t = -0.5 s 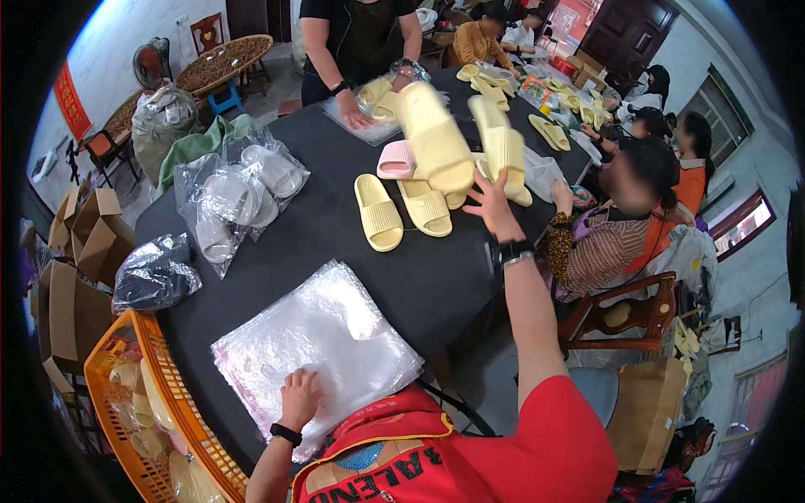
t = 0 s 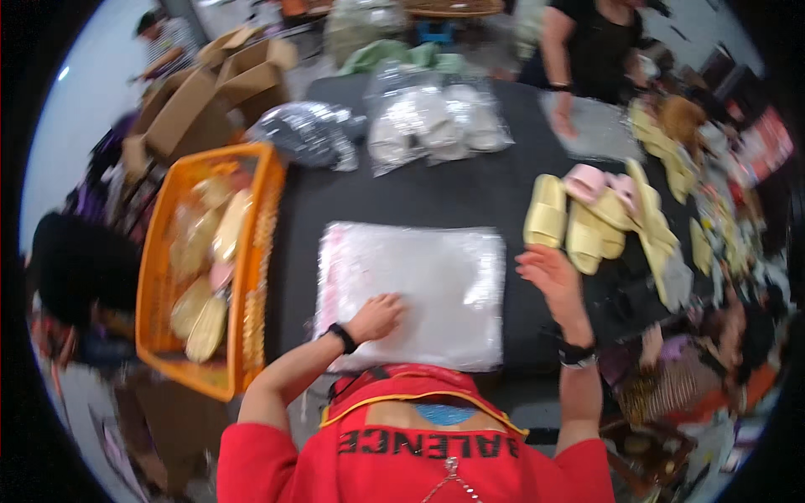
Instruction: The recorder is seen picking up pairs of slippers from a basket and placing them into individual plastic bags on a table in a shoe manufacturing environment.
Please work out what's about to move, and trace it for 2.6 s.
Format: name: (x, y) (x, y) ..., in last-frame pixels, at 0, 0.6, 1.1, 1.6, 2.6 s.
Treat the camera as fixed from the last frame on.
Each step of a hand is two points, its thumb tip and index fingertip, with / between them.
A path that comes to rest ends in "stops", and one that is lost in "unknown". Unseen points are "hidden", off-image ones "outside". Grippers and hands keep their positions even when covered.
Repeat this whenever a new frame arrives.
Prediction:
bagged pair of yellow slippers: (199, 318) (199, 318) (199, 318) (197, 313) (216, 307)
left hand: (395, 322)/(404, 306) (237, 268)/(237, 258) (196, 291)/(198, 285) (186, 315)/(182, 315) (208, 317)/(192, 324)
right hand: (531, 270)/(529, 248) (592, 487)/outside (577, 395)/(585, 375) (402, 304)/(402, 266) (423, 353)/(432, 314)

